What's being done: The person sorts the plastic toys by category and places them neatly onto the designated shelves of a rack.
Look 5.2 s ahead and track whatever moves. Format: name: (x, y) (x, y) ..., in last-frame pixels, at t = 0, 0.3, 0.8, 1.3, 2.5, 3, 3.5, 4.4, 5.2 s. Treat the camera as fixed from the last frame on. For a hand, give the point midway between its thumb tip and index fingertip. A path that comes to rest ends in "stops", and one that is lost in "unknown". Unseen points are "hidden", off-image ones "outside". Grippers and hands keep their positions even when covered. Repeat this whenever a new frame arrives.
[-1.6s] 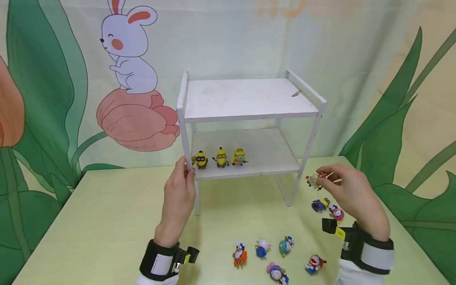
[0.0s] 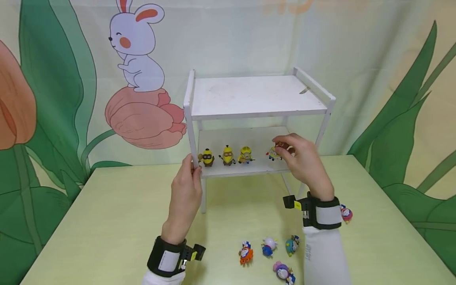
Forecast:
right hand: (265, 146) (264, 145) (258, 146) (256, 145) (266, 141) (290, 148) (327, 155) (318, 184) (315, 191)

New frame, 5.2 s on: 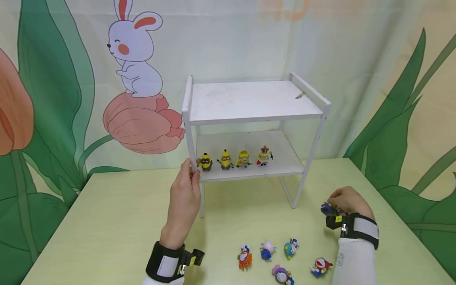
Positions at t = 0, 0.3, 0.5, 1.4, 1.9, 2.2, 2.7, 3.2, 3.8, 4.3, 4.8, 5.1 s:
minion figure with blue cape: (329, 209) (334, 198) (339, 190) (336, 169) (309, 156) (293, 150) (287, 150) (283, 152) stops
right hand: (313, 194) (317, 185) (322, 177) (320, 159) (296, 150) (281, 145) (276, 145) (272, 147) stops

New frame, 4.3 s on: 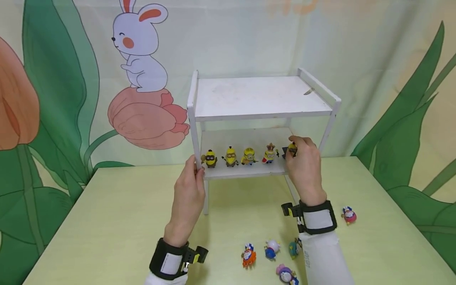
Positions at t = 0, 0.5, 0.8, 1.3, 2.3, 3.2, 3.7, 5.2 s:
Doraemon figure with orange crab hat: (249, 256) (249, 256) (249, 256) (249, 256) (249, 256) (244, 256) (244, 254) (249, 230)
right hand: (277, 146) (278, 146) (279, 146) (274, 146) (241, 215) (237, 246) (238, 250) (238, 226)

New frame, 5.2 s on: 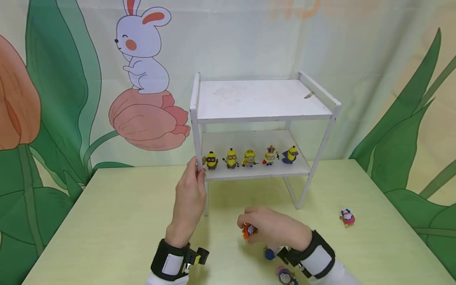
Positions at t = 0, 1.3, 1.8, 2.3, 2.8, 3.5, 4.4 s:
Doraemon figure with orange crab hat: (249, 231) (252, 181) (250, 131) (221, 91) (210, 93) stops
right hand: (238, 227) (239, 180) (236, 134) (214, 98) (206, 96) (203, 94) (199, 83)

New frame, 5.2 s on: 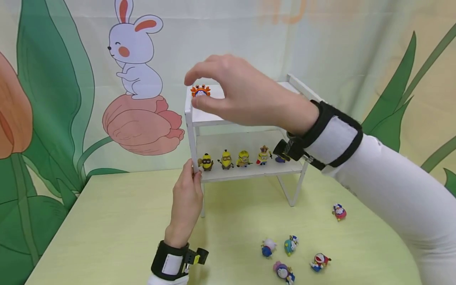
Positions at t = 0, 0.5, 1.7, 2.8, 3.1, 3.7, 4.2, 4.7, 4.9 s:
Doraemon figure with pink hat: (339, 211) (339, 211) (339, 211) (339, 211) (336, 210) (336, 203) (338, 189) (341, 164) (343, 152)
right hand: (191, 101) (210, 158) (315, 172) (325, 207) (319, 209) (320, 201) (320, 185) (325, 163) (326, 152)

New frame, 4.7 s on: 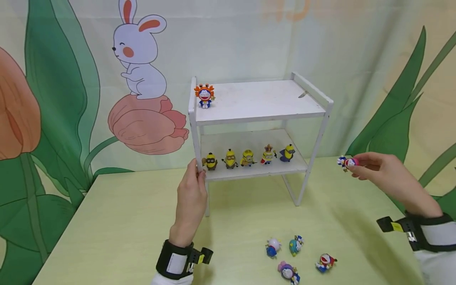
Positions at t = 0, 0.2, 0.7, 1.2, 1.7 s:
Doraemon figure with pink hat: (348, 163) (350, 151) (325, 109) (261, 89) (232, 88)
right hand: (331, 162) (332, 151) (311, 116) (254, 95) (226, 93)

